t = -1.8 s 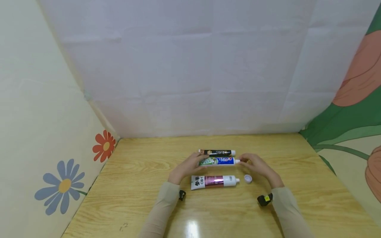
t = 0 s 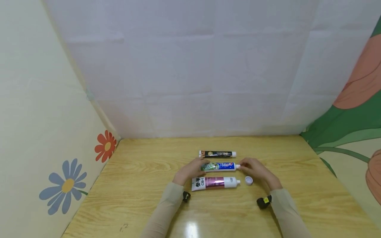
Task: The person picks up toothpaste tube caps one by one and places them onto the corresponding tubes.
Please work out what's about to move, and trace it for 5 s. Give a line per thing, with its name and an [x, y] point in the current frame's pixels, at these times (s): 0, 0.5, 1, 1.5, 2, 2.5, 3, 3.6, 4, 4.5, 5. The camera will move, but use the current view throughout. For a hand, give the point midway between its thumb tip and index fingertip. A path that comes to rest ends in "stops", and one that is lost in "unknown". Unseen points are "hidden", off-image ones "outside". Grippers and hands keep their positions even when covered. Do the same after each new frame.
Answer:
left hand: [202, 168] [204, 168] [204, 167] [206, 168] [210, 173] [211, 176] [211, 180] [210, 183] stops
right hand: [233, 167] [232, 167] [233, 165] [236, 164] [238, 168] [238, 172] [240, 176] [240, 180] stops

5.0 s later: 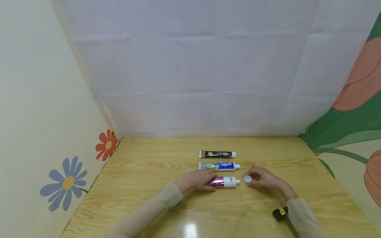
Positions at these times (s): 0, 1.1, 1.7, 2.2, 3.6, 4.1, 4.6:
pink and white toothpaste tube: [215, 182] [215, 180] [215, 179] [216, 176] [213, 169] [211, 165] [211, 161]
white toothpaste cap: [248, 178] [247, 175] [247, 172] [247, 169] [249, 161] [249, 159] [249, 157]
left hand: [211, 183] [209, 182] [210, 180] [210, 178] [207, 170] [206, 167] [205, 162]
right hand: [239, 180] [240, 177] [239, 173] [239, 171] [240, 162] [240, 160] [240, 158]

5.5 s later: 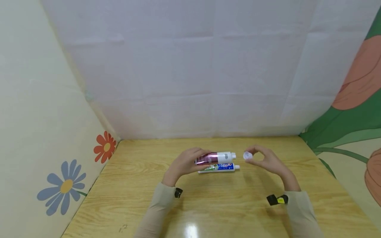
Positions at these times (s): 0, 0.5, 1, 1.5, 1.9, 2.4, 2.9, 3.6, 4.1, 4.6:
white toothpaste cap: [248, 156] [247, 157] [245, 157] [243, 158] [242, 159] [241, 160] stops
left hand: [203, 161] [203, 161] [204, 162] [206, 162] [207, 163] [208, 163] stops
right hand: [239, 156] [238, 157] [236, 158] [235, 159] [234, 160] [232, 160] [232, 161] [232, 162] [234, 162] [236, 162]

